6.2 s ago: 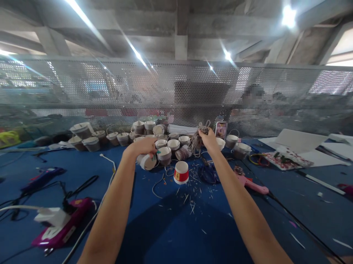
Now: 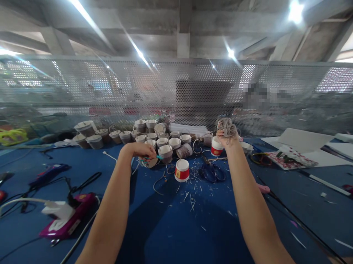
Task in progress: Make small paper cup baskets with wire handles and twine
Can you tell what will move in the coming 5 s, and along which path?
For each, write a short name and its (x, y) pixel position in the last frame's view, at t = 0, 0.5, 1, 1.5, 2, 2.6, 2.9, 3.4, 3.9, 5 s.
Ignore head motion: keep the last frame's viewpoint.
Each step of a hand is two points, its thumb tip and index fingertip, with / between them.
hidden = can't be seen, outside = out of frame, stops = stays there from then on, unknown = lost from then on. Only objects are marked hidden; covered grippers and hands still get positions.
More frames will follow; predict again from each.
tangled bundle of grey twine: hidden hidden hidden (198, 138) (197, 136) (205, 137) (205, 138) (198, 143) (199, 151) (207, 154)
length of grey twine: (158, 183) (160, 174) (160, 178) (161, 174) (162, 173) (161, 177) (158, 180) (143, 190) (152, 186) (156, 186)
left hand: (158, 161)/(150, 161) (159, 159)/(154, 160) (165, 157)/(160, 145) (165, 150)/(165, 146) (189, 147)/(186, 146) (192, 145)/(191, 153) (190, 156)/(187, 166) (163, 167)/(161, 178) (175, 148)/(174, 157) (159, 174)/(154, 178)

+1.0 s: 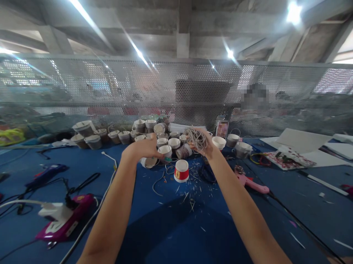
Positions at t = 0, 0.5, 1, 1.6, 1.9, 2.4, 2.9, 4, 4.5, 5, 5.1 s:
tangled bundle of grey twine: hidden (198, 138) (197, 136) (204, 137) (205, 138) (197, 143) (198, 151) (206, 154) stops
pink hot glue gun: (250, 183) (250, 183) (250, 183) (250, 183) (250, 183) (250, 183) (250, 183) (250, 183) (250, 183) (250, 183) (243, 183)
length of grey twine: (159, 178) (160, 175) (162, 174) (160, 177) (157, 181) (142, 191) (151, 187) (155, 187) (175, 185) (168, 196) (168, 196)
left hand: (164, 158)/(159, 146) (164, 150)/(164, 146) (188, 147)/(185, 146) (191, 145)/(190, 153) (190, 156)/(187, 166) (162, 168)/(160, 179) (175, 148)/(173, 157) (158, 174)/(154, 179) (165, 197)/(158, 204) (168, 180)/(165, 170) (178, 176)/(175, 159)

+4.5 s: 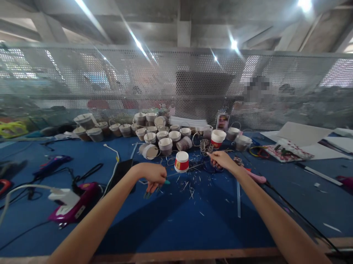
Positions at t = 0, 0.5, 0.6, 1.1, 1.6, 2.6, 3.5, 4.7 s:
pink hot glue gun: (251, 175) (251, 175) (240, 169) (233, 152) (212, 143) (202, 152) (204, 153) (205, 154)
length of grey twine: (175, 174) (168, 183) stops
left hand: (166, 185)/(159, 191) (168, 170)/(165, 160) (179, 166)/(175, 151) (186, 164)/(182, 151) (179, 155)/(178, 150) (186, 165)/(181, 152) stops
right hand: (206, 154)/(213, 161) (237, 162)/(239, 154) (241, 172)/(241, 159) (234, 162)/(236, 160) (210, 153)/(205, 160) (199, 161)/(201, 172) (199, 162)/(204, 173) (200, 162)/(205, 173)

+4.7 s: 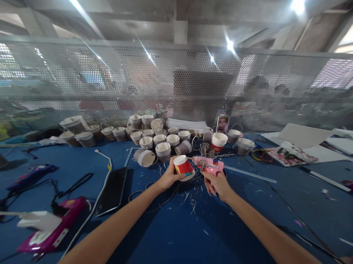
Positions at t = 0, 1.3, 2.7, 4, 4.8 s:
red and white paper cup: (184, 168) (181, 161) (180, 162) (188, 172) (188, 172)
pink hot glue gun: (210, 166) (242, 169) (249, 177) stops
length of grey twine: (167, 201) (167, 201) (179, 191) (199, 187) (200, 187)
left hand: (187, 175)/(181, 159) (186, 170)/(177, 153) (183, 168)/(176, 153) (188, 180)/(187, 160) (188, 180)/(186, 160)
right hand: (201, 171)/(208, 184) (250, 169)/(254, 168) (203, 164)/(204, 168) (210, 157)/(212, 168) (210, 158)/(210, 157)

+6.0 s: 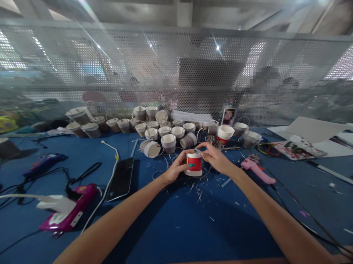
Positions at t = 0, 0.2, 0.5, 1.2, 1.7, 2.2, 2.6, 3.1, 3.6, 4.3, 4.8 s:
right hand: (201, 153)/(198, 149) (200, 153)/(197, 150) (200, 153)/(197, 150) (200, 152)/(199, 147) (204, 148)/(203, 146) (203, 150)/(202, 146) (204, 150)/(202, 146) (203, 150)/(202, 146) (202, 151)/(201, 147) (201, 151)/(200, 147) (211, 146)/(208, 147)

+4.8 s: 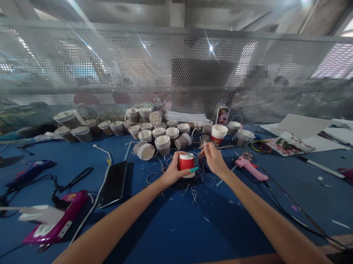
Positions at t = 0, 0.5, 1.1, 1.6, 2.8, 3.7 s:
red and white paper cup: (187, 165) (186, 161) (188, 161) (186, 159) (178, 154) (183, 156)
length of grey twine: (201, 169) (198, 172) (194, 177) (193, 177) (187, 178) (188, 179)
left hand: (191, 169)/(186, 156) (191, 170)/(183, 149) (194, 172)/(185, 150) (194, 171)/(185, 149) (186, 161)/(173, 146) (187, 164)/(179, 144)

